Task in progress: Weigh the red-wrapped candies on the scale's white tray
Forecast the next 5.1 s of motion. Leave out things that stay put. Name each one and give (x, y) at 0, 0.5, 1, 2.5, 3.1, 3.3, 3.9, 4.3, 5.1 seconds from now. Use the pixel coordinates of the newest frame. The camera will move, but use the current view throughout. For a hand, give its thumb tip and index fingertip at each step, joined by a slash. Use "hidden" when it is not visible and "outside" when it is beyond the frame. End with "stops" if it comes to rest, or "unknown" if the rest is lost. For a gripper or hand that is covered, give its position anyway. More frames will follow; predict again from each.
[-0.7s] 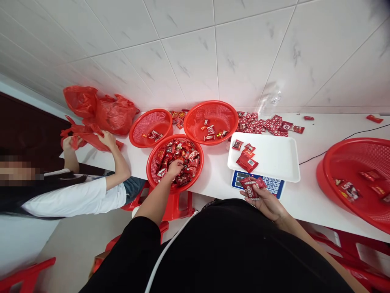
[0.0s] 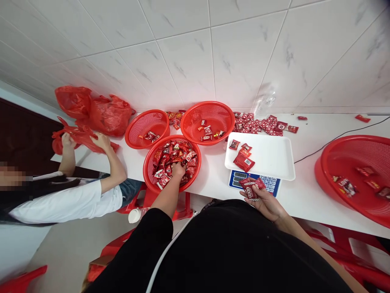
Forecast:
handful of red-wrapped candies: (243, 155) (243, 155) (243, 155) (243, 155) (233, 147) (233, 148) (276, 149) (363, 175) (343, 178)
bunch of small red candy packets: (252, 187) (254, 187) (270, 192) (220, 179) (207, 176) (208, 176) (215, 178) (232, 178) (248, 149)
left hand: (186, 165)/(183, 164) (183, 160)/(179, 163) (241, 151)/(238, 148) (222, 173)/(223, 173) (208, 170)/(208, 168) (210, 169)/(209, 167) (217, 171)/(217, 170) (236, 172)/(235, 171) (245, 148)/(240, 146)
right hand: (252, 186)/(248, 180) (255, 186)/(251, 181) (271, 191)/(267, 185) (239, 172)/(240, 165) (226, 155)/(227, 145) (228, 154)/(228, 147) (278, 137)/(271, 138) (371, 168)/(363, 165) (384, 166)/(373, 166)

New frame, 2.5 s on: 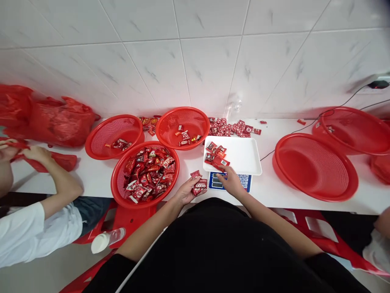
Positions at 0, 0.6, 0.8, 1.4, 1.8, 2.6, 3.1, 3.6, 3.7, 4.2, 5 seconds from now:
handful of red-wrapped candies: (216, 156) (210, 152) (210, 153) (244, 151) (303, 165) (294, 169) stops
bunch of small red candy packets: (199, 185) (186, 183) (187, 183) (194, 184) (210, 182) (223, 152) stops
left hand: (200, 178)/(201, 177) (187, 176)/(186, 175) (188, 175)/(187, 174) (196, 177)/(195, 176) (213, 175)/(212, 174) (220, 151)/(215, 150) (198, 167)/(197, 165) (172, 183)/(164, 174) (173, 182)/(166, 173) (167, 179)/(163, 172) (153, 175)/(150, 173)
right hand: (216, 175)/(216, 168) (204, 160)/(205, 150) (205, 159)/(206, 152) (245, 140)/(241, 141) (310, 160)/(305, 158) (317, 157)/(311, 158) (233, 157)/(234, 151) (234, 168)/(235, 160) (234, 168)/(235, 161) (230, 170)/(230, 164) (234, 171)/(234, 165)

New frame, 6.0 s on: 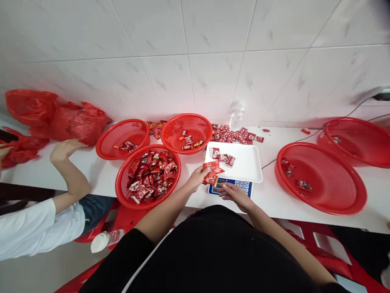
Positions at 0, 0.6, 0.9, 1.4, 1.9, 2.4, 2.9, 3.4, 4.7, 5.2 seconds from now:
red and gold candy packet: (211, 179) (229, 179) (228, 175) stops
small red and white candies: hidden hidden hidden hidden hidden (240, 158) (240, 155) (246, 174) (229, 193) (230, 193)
left hand: (210, 167)/(211, 169) (214, 169)/(211, 172) (210, 176)/(208, 176) (205, 180)/(203, 180) (207, 178)/(206, 177) (216, 171)/(213, 166) (205, 179)/(204, 178) (208, 178)/(208, 175) (171, 189)/(167, 181) (161, 185)/(162, 181)
right hand: (223, 185)/(218, 187) (232, 181)/(233, 186) (231, 176)/(232, 181) (227, 162)/(224, 157) (231, 153)/(227, 151) (227, 165)/(221, 160) (236, 156)/(237, 154) (240, 175)/(241, 174) (223, 195)/(224, 195) (225, 195)/(226, 196)

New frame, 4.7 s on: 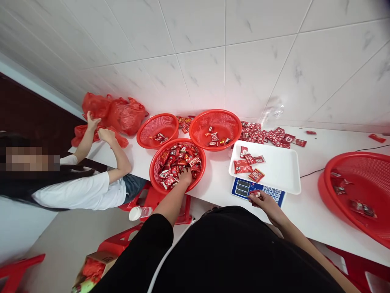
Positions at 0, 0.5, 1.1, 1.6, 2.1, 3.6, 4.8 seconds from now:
small red and white candies: (255, 195) (257, 195) (258, 195) (259, 194) (276, 188) (269, 198) (280, 197)
small red candy: hidden hidden (185, 168) (222, 157) (248, 147) (251, 146) hidden
left hand: (195, 179)/(191, 171) (186, 174)/(187, 170) (190, 171)/(189, 167) (222, 164)/(223, 158) (243, 154)/(248, 153) (269, 201)/(266, 193) (255, 161)/(258, 156)
right hand: (248, 195)/(249, 195) (251, 196)/(252, 197) (252, 196)/(253, 198) (254, 193)/(255, 196) (276, 184)/(273, 184) (276, 191)/(270, 192) (283, 188)/(279, 190)

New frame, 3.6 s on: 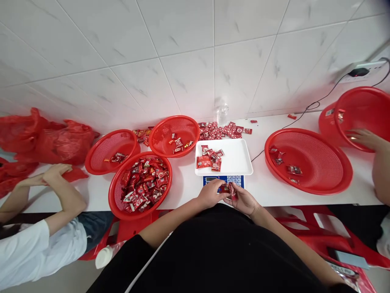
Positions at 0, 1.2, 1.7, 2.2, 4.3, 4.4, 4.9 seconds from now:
bunch of small red candy packets: (212, 152) (213, 155) (211, 154) (215, 153) (122, 155) (128, 152) (128, 152)
small red and white candies: (230, 190) (239, 186) (240, 187) (240, 187) (204, 195) (205, 193) (209, 159)
left hand: (229, 193)/(227, 187) (215, 160)/(217, 155) (207, 146)/(205, 145) (221, 154)/(209, 145) (110, 149)/(114, 152) (116, 151)/(119, 153) (158, 179)/(157, 178)
right hand: (232, 182)/(229, 185) (238, 178)/(237, 180) (240, 178)/(238, 181) (240, 177)/(239, 181) (205, 188)/(203, 190) (205, 185)/(203, 187) (209, 166)/(217, 159)

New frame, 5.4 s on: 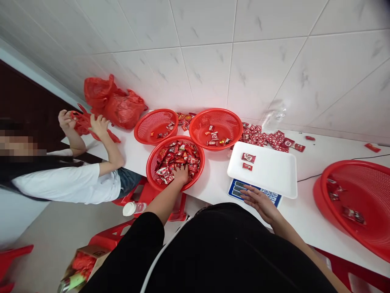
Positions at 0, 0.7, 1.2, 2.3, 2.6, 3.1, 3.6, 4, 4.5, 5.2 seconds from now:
orange-red snack packet: hidden hidden hidden hidden (189, 166) (246, 187) (261, 173) stops
few bright red candy packets: hidden hidden hidden hidden hidden hidden hidden hidden (194, 156) (215, 162)
left hand: (194, 178)/(190, 167) (190, 170)/(187, 166) unknown
right hand: (248, 190)/(245, 187) (252, 196)/(249, 193) (254, 199)/(250, 195) (252, 198)/(249, 195) (251, 198)/(247, 195) (250, 185)/(246, 184) (251, 192)/(247, 189) (254, 199)/(251, 198) (250, 196)/(248, 195) (254, 198)/(253, 197)

